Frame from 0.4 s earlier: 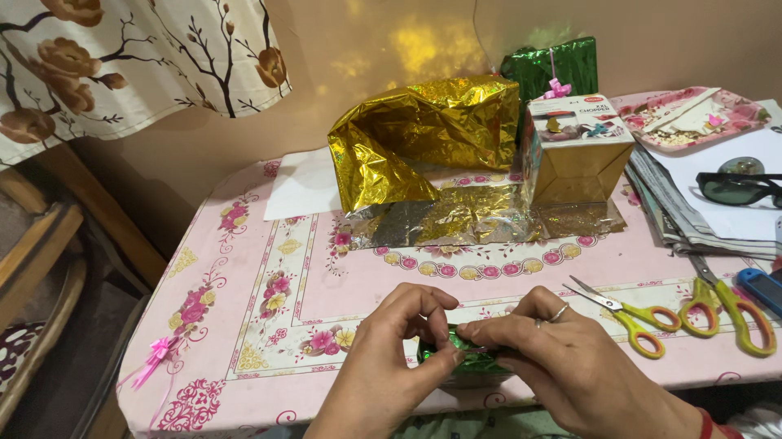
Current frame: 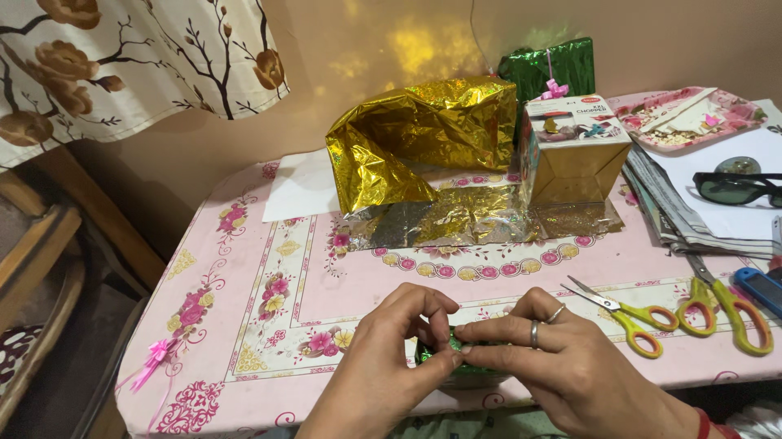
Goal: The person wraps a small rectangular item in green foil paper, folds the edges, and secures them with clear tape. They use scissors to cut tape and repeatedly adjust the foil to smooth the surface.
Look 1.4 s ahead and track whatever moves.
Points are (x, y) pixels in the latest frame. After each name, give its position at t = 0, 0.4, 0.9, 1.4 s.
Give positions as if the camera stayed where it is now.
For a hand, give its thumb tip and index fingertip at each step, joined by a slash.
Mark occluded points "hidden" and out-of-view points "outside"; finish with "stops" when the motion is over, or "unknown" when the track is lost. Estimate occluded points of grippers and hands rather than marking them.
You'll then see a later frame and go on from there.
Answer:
left hand: (454, 356)/(446, 327) (452, 350)/(445, 314) (447, 345)/(431, 334) (451, 342)/(434, 330)
right hand: (517, 376)/(472, 351) (518, 370)/(469, 345) (500, 357)/(479, 325) (496, 355)/(475, 329)

